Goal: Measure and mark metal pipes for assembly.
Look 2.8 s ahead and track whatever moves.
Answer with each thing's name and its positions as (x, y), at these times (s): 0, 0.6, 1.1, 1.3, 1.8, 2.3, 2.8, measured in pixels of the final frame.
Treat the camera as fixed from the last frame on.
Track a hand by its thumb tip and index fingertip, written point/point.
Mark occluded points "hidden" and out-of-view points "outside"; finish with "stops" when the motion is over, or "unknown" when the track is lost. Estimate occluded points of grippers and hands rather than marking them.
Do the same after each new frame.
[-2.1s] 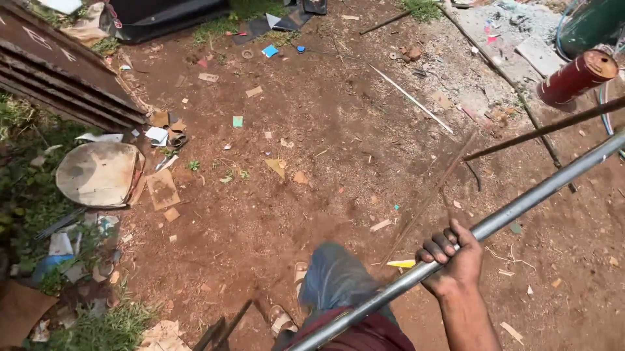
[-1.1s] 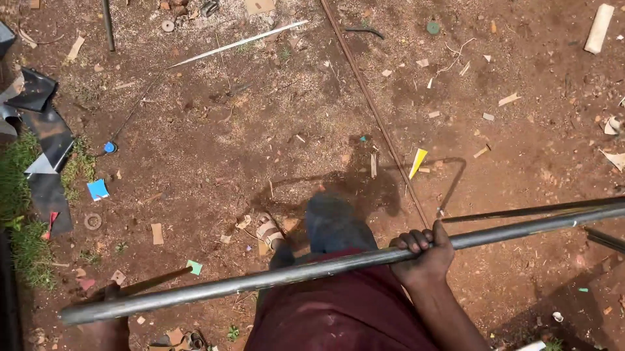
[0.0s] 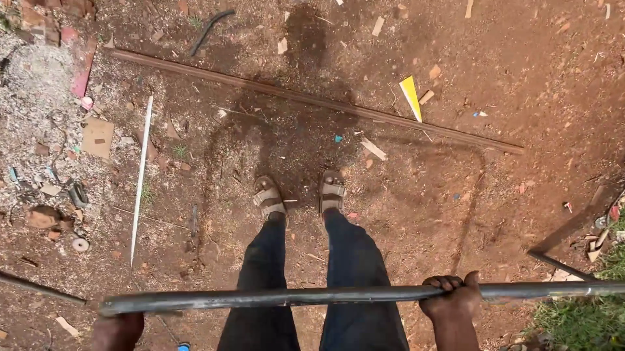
U-shaped bent steel pipe: (361, 293) (345, 126) (348, 116) (351, 116) (351, 116) (351, 116) (343, 116)
long rusty angle bar: (317, 100) (317, 100) (317, 100) (323, 93) (328, 92) (328, 92) (315, 92)
left hand: (149, 269)/(140, 288) (198, 161)/(188, 160) (237, 98)/(226, 99) (251, 80)/(247, 76) (258, 84)/(253, 80) (262, 83)/(251, 81) (252, 84)/(245, 84)
right hand: (481, 269)/(460, 275) (391, 118)/(382, 123) (371, 114)/(373, 121) (361, 108)/(366, 98) (349, 109)/(351, 104) (367, 93)/(367, 94) (353, 111)/(357, 112)

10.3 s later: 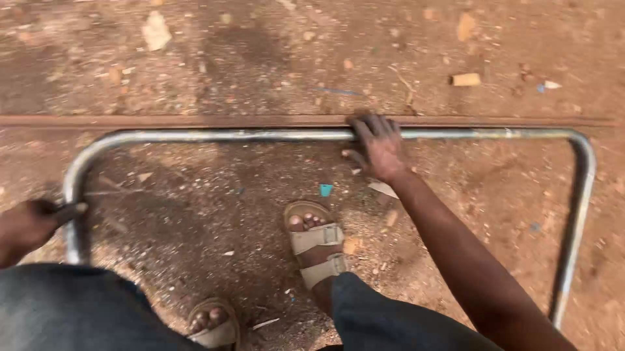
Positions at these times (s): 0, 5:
U-shaped bent steel pipe: (337, 135) (313, 128)
right hand: (350, 153)/(358, 118) outside

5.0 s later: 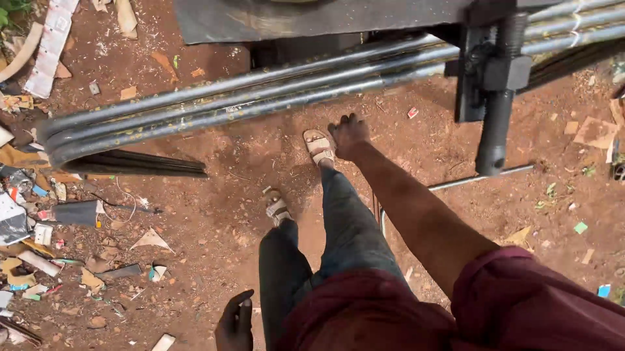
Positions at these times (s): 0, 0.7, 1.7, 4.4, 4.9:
tape measure: hidden (404, 350) outside (407, 296) (406, 295)
left hand: (243, 303)/(244, 297) (368, 330)/(360, 316) outside unknown
right hand: (336, 148)/(337, 121) outside/(424, 331) outside (409, 275)/(410, 277) (408, 274)/(407, 269)

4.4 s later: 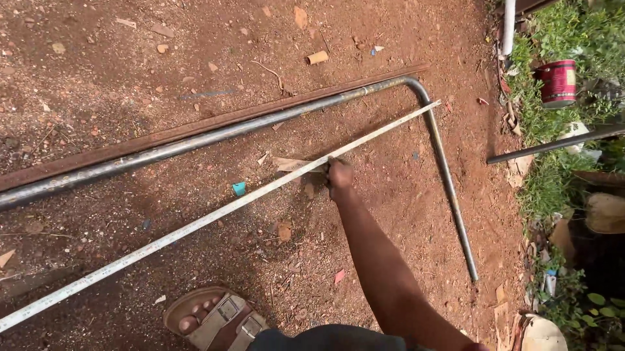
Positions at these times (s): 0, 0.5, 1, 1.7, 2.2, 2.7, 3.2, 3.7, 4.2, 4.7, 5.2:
U-shaped bent steel pipe: (234, 130) (234, 130) (234, 130) (234, 130) (234, 130) (252, 123) (180, 129) outside outside stops
tape measure: (229, 208) (218, 216) (200, 225) outside outside outside outside outside outside outside outside
right hand: (329, 161)/(326, 164) (324, 164)/(322, 166) (330, 163)/(324, 167) (339, 144)/(335, 147) (182, 182)/(186, 181) (98, 197)/(78, 166) (99, 187)/(103, 159) outside outside outside outside

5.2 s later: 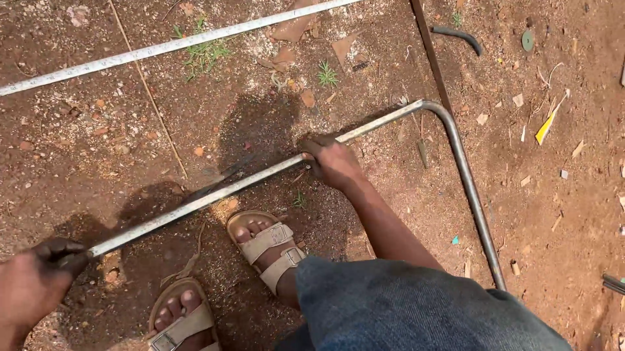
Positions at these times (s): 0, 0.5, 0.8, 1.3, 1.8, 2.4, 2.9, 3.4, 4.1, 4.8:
tape measure: (70, 261) (78, 251) (78, 250) (81, 249) (82, 247) (100, 251) (111, 251) (117, 248) (111, 249) (111, 248)
small white chalk piece: hidden hidden hidden hidden hidden (236, 187) (169, 221) (181, 216) (170, 219) (170, 224)
left hand: (81, 260)/(81, 253) (96, 250)/(89, 247) (95, 250)/(88, 246) (92, 252)/(86, 247) (94, 249)/(86, 245) (101, 255)/(102, 252) (100, 252)/(95, 253) (106, 250)/(106, 251) stops
right hand: (311, 153)/(307, 149) (315, 144)/(315, 146) (330, 133)/(331, 135) (338, 130)/(337, 132) (336, 132)/(335, 132) (241, 184)/(234, 181) (173, 222)/(168, 218) (183, 214)/(181, 210) (166, 229)/(171, 217) (168, 228)/(173, 221)

